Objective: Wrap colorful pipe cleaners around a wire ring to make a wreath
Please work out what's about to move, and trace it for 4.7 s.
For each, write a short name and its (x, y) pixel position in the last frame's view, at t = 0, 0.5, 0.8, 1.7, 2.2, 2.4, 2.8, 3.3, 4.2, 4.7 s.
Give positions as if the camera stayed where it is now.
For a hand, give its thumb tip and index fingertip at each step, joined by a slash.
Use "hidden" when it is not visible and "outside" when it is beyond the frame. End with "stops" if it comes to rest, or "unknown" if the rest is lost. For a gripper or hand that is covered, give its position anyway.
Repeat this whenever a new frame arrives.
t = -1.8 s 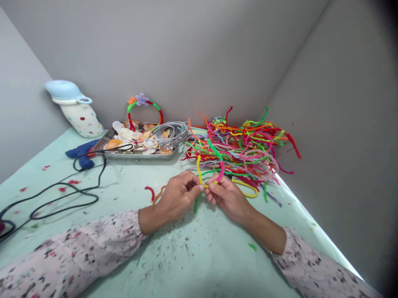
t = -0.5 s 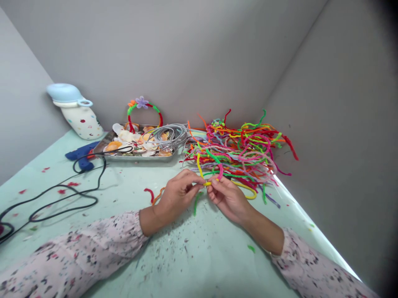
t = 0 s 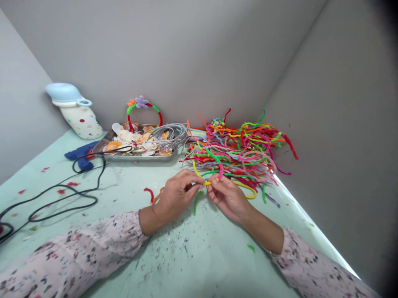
yellow pipe cleaner: (200, 176) (201, 179) (206, 183) stops
right hand: (212, 180)/(211, 181) (212, 181)/(211, 182) (212, 181)/(211, 182) (212, 181)/(211, 182) (212, 182)/(211, 183) (211, 183)/(211, 183) (212, 182)/(210, 183) (221, 172)/(216, 177) (212, 182)/(209, 186) (212, 182)/(210, 186)

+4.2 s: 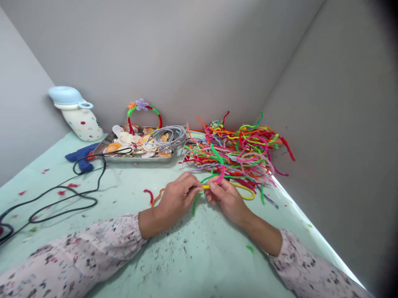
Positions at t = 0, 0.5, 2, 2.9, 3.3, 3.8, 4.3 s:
wire ring wrapped in green and pink pipe cleaners: (220, 180) (221, 180) (224, 182) (228, 174) (227, 171) (222, 171) (215, 176)
yellow pipe cleaner: (205, 187) (205, 186) (205, 187) (210, 175) (207, 174) (206, 183) (197, 191)
left hand: (201, 189)/(202, 190) (201, 188)/(202, 187) (201, 189)/(203, 188) (205, 195)/(206, 191) (199, 193)/(205, 191) (199, 178)/(201, 179) (203, 182)/(200, 188)
right hand: (211, 184)/(208, 187) (211, 184)/(209, 187) (212, 188)/(209, 187) (222, 174)/(221, 174) (224, 172)/(223, 172) (220, 173)/(218, 175) (210, 177)/(208, 181)

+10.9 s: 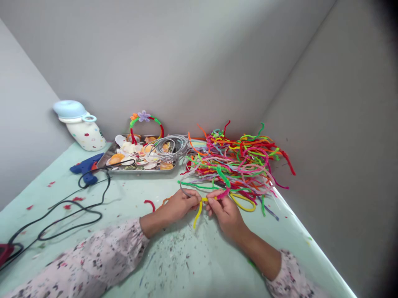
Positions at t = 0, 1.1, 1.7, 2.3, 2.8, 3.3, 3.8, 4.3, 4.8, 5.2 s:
yellow pipe cleaner: (200, 210) (203, 204) (205, 204) (205, 200) (203, 195) (201, 191) stops
left hand: (204, 199)/(197, 207) (207, 199)/(204, 198) (207, 201)/(203, 198) (207, 199)/(202, 200) (206, 199)/(202, 199) (203, 200)/(199, 200) (200, 200)/(196, 201) (204, 196)/(200, 199) (202, 196)/(196, 204) (200, 195)/(195, 204)

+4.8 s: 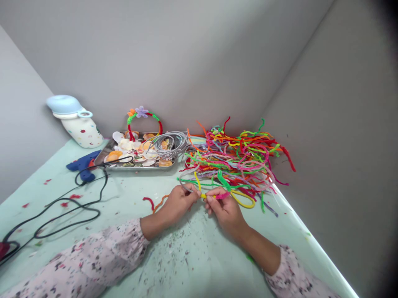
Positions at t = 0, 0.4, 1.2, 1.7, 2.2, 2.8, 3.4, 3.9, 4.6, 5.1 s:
yellow pipe cleaner: (200, 187) (198, 189) (199, 187) (197, 190) (196, 192) (200, 188) (200, 189) (202, 192) (203, 193) (204, 195)
left hand: (201, 192)/(196, 201) (200, 192)/(195, 201) (202, 190)/(196, 201) (200, 191)/(195, 200) (200, 191)/(194, 200) (203, 191)/(198, 201) (202, 191)/(197, 199) (200, 192)/(200, 189) (200, 191)/(203, 191) (201, 191)/(203, 192)

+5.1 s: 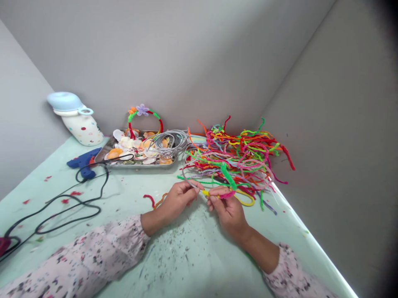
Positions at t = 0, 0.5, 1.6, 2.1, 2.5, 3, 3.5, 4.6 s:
yellow pipe cleaner: (205, 193) (205, 191) (201, 198) (201, 199) (198, 203) stops
left hand: (201, 189)/(203, 190) (201, 188)/(203, 191) (202, 196)/(200, 200) (203, 196)/(202, 199) (201, 195)/(198, 200) (202, 196)/(199, 200) (201, 195)/(197, 202) (200, 196)/(194, 202)

